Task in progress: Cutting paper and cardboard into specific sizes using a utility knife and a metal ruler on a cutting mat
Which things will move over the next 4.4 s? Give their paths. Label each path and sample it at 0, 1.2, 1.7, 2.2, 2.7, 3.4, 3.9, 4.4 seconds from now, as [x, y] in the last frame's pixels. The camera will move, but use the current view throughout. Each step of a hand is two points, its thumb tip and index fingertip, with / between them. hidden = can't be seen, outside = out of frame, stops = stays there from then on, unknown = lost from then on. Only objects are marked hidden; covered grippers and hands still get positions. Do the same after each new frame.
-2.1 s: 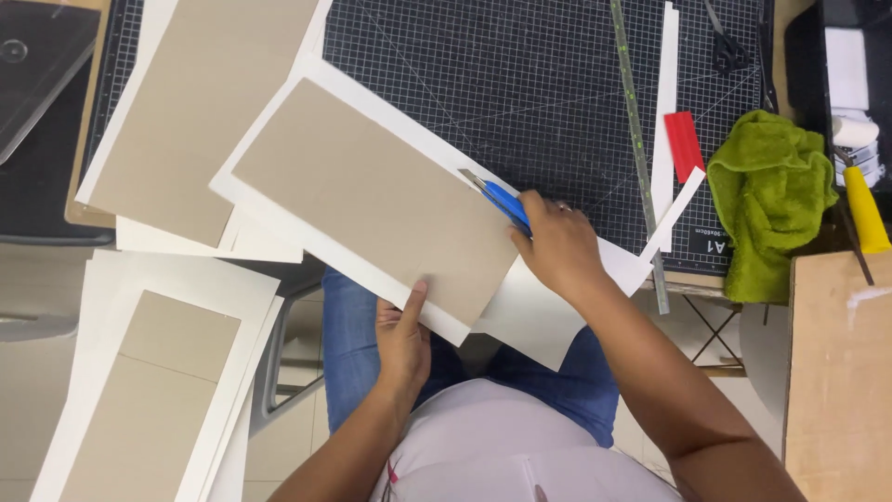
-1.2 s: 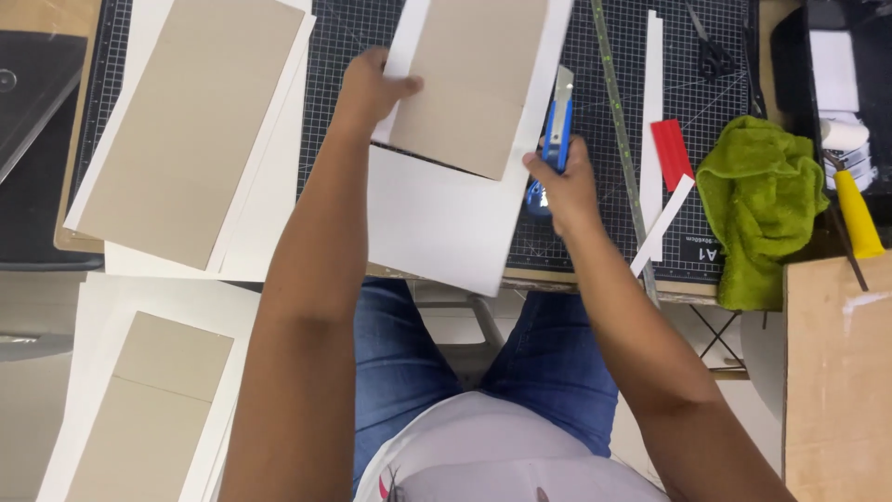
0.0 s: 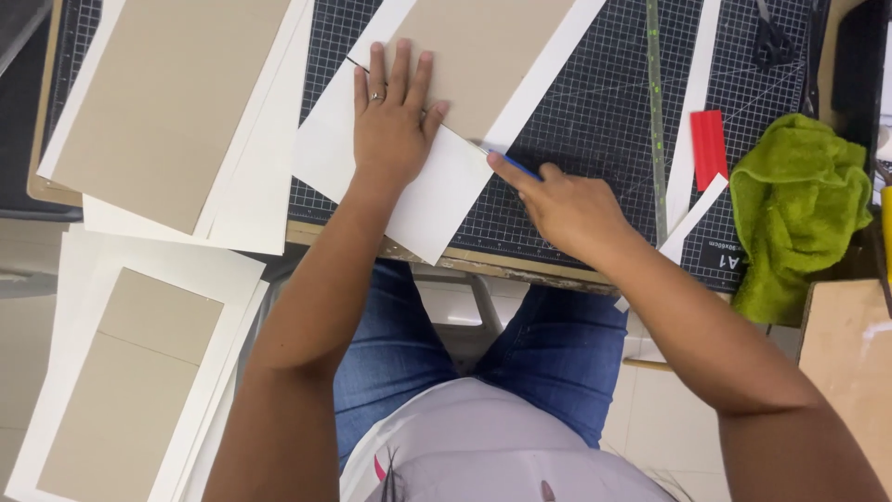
tan cardboard panel with white paper backing: [477, 49] [482, 41] [507, 7] [497, 34] [455, 148] [461, 145] stops
blue utility knife: [516, 167] [547, 259] [835, 186] outside [561, 113] [764, 84] [625, 113] [620, 117]
white rectangular paper offcut: [411, 181] [460, 247] [800, 108] [779, 3] [759, 83] stops
red plastic squeegee: [709, 148] [709, 148] [709, 148] [709, 148] [709, 148] [717, 156] [737, 145] [737, 145]
left hand: [444, 102]/[426, 52] [438, 229]/[421, 183] [511, 37]/outside [491, 108]/[453, 37] [393, 161]/[408, 109] [599, 169]/[597, 103] [584, 140]/[579, 99] [583, 140]/[581, 100]
right hand: [523, 198]/[495, 157] [510, 289]/[537, 272] [782, 181]/[825, 185] [642, 31]/[670, 13] [562, 148]/[581, 104] [735, 109]/[767, 107] [615, 139]/[628, 90] [616, 145]/[623, 102]

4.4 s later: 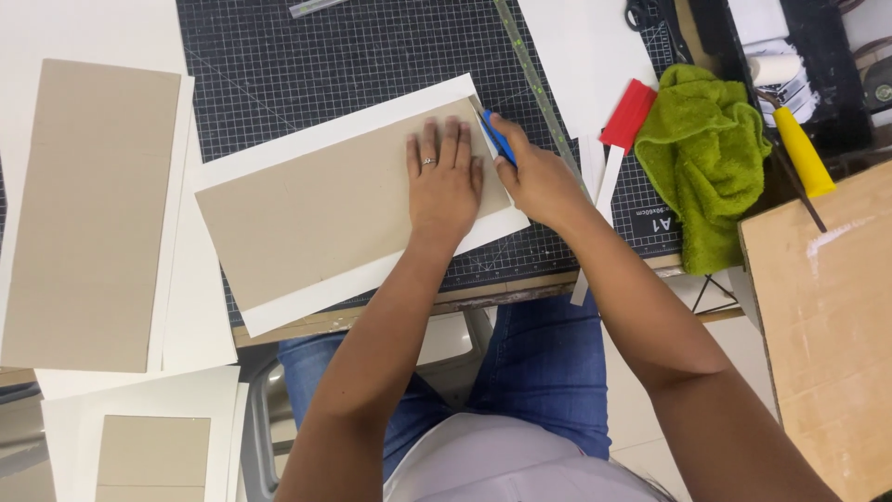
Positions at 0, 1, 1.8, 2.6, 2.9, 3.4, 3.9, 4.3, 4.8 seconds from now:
tan cardboard panel with white paper backing: [357, 206] [357, 206] [357, 206] [414, 228] [403, 285] [370, 180] [343, 132] [329, 166] [329, 166]
blue utility knife: [496, 137] [517, 194] [566, 286] [495, 185] [500, 258] [486, 243] [405, 218] [404, 268] [418, 261]
white paper strip: hidden hidden [502, 158] [566, 276] [533, 373] [430, 324] [323, 254] [359, 259] [359, 259]
left hand: [480, 162]/[467, 127] [482, 159]/[465, 123] [483, 158]/[466, 123] [367, 357]/[345, 339] [407, 346]/[379, 333] [343, 210]/[310, 173] [299, 151]/[272, 109] [331, 214]/[298, 182] [335, 212]/[302, 182]
right hand: [502, 163]/[494, 122] [521, 221]/[516, 178] [570, 319]/[561, 268] [510, 209]/[513, 178] [513, 286]/[516, 255] [479, 273]/[496, 244] [396, 254]/[406, 224] [422, 286]/[392, 256] [436, 286]/[395, 258]

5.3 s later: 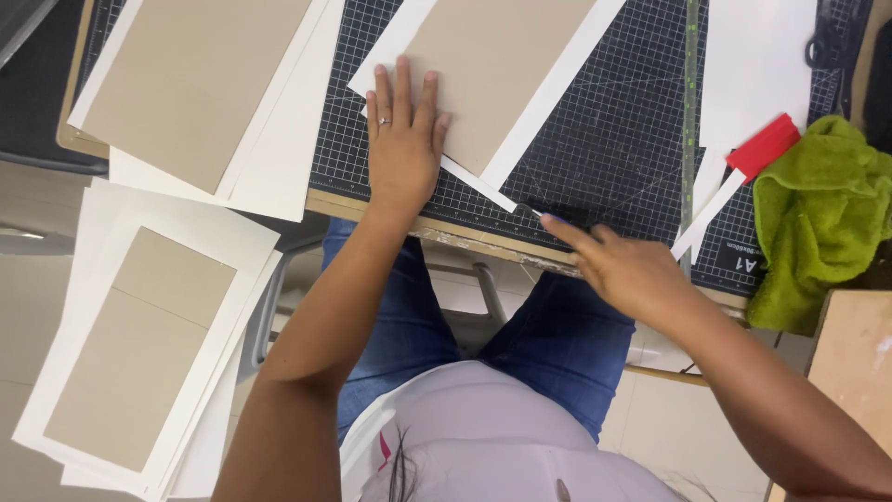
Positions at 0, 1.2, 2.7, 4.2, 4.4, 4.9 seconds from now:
tan cardboard panel with white paper backing: [495, 59] outside [504, 61] stops
blue utility knife: [552, 223] [890, 232] [841, 288] [573, 272] stops
L-shaped metal ruler: hidden hidden [746, 95] [578, 87] stops
white paper strip: [704, 220] [704, 220] [748, 204] [690, 180] stops
white paper strip: [457, 172] [819, 179] [793, 153] stops
left hand: [449, 116]/[433, 71] [561, 99]/[569, 49] [803, 140]/[792, 115] [592, 71]/[602, 13] [592, 74]/[601, 23] [589, 80]/[611, 16]
right hand: [571, 260]/[546, 216] [808, 209]/[876, 217] [777, 290]/[805, 225] [534, 281]/[554, 249] [526, 281]/[547, 247] [534, 280]/[550, 251]

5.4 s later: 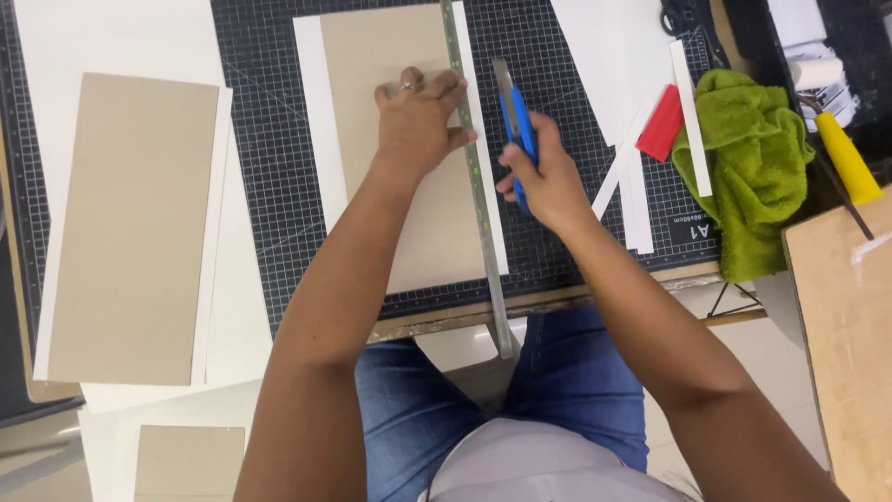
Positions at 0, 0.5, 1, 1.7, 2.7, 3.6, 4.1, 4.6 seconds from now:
blue utility knife: [517, 128] [471, 36] [463, 43] [472, 122] [490, 230] [506, 198] [619, 238] [685, 235]
L-shaped metal ruler: [470, 146] [466, 148] [466, 148] [466, 148] [466, 148] [466, 148] [466, 148] [543, 114]
long white paper strip: hidden hidden hidden hidden hidden [478, 156] [608, 133] [624, 136]
left hand: [472, 133]/[461, 83] [473, 137]/[455, 92] [466, 150]/[457, 91] [467, 150]/[455, 84] [473, 192]/[463, 127] [467, 191]/[459, 121] [460, 177]/[454, 143] [462, 298]/[451, 264]
right hand: [508, 146]/[518, 115] [471, 56]/[478, 15] [463, 61]/[468, 21] [472, 146]/[476, 104] [489, 258]/[497, 211] [502, 223]/[508, 177] [576, 262]/[597, 256] [631, 260]/[664, 252]

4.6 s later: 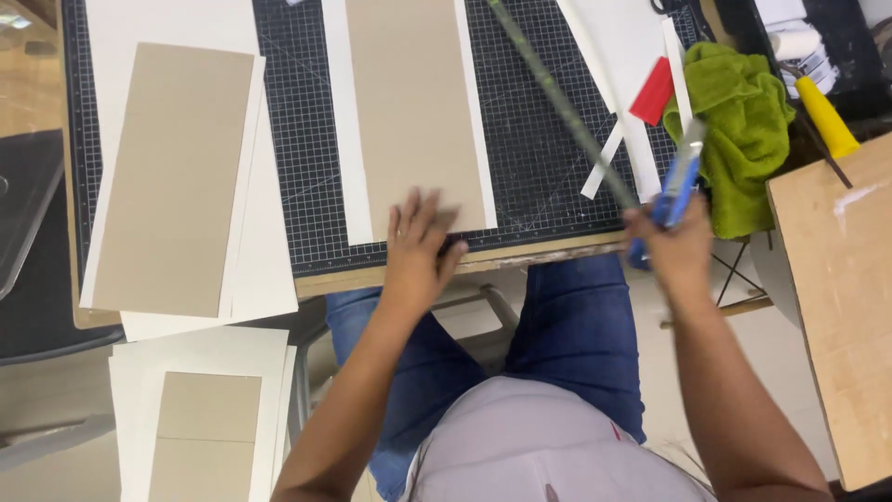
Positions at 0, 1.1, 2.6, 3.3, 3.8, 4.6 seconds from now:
tan cardboard panel with white paper backing: [413, 100] [380, 241] [422, 113] stops
blue utility knife: [675, 188] [619, 155] [645, 227] [563, 242] [555, 252] [520, 80]
L-shaped metal ruler: [544, 81] [550, 54] [535, 75] [480, 73] [479, 85] [474, 92]
left hand: [467, 244]/[458, 211] [336, 329]/[317, 312] [482, 156]/[477, 116] [503, 127]/[485, 87] [500, 132]/[485, 89] [478, 91]/[477, 28]
right hand: [625, 213]/[656, 207] [602, 177]/[624, 161] [611, 247]/[638, 242] [529, 268]/[550, 260] [525, 276]/[548, 268] [505, 100]/[516, 83]

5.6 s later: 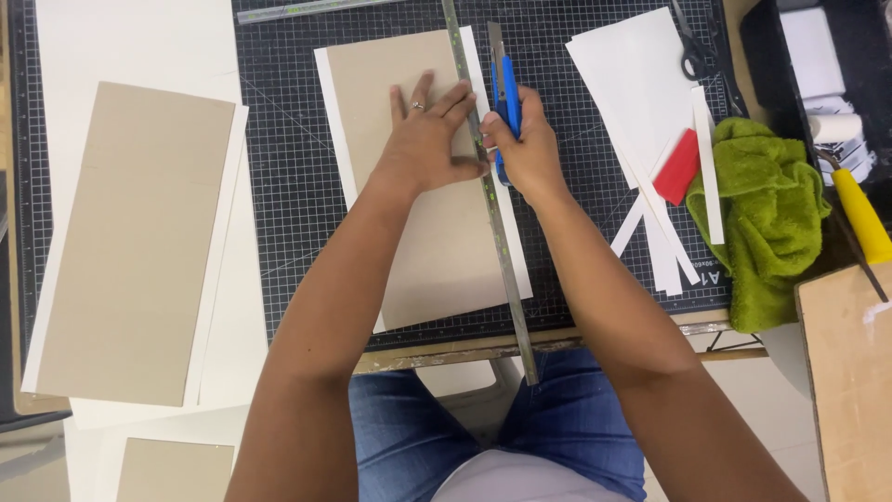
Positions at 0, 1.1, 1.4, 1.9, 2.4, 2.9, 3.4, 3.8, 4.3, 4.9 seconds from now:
blue utility knife: [506, 98] [486, 59] [491, 58] [475, 73] [479, 71] [489, 133] [514, 253] [515, 254] [535, 354] [517, 215]
left hand: [487, 170]/[473, 97] [485, 173]/[468, 100] [484, 173]/[470, 99] [483, 173]/[467, 98] [482, 175]/[470, 98] [480, 176]/[467, 101] [481, 175]/[477, 100] [487, 197]/[481, 126] [488, 194]/[477, 126] [480, 200]/[473, 128]
right hand: [489, 116]/[499, 91] [476, 77]/[483, 28] [482, 75]/[491, 28] [473, 90]/[474, 50] [475, 89]/[476, 49] [493, 160]/[489, 115] [513, 282]/[514, 235] [515, 281]/[516, 236] [538, 391]/[539, 340] [515, 237]/[515, 196]

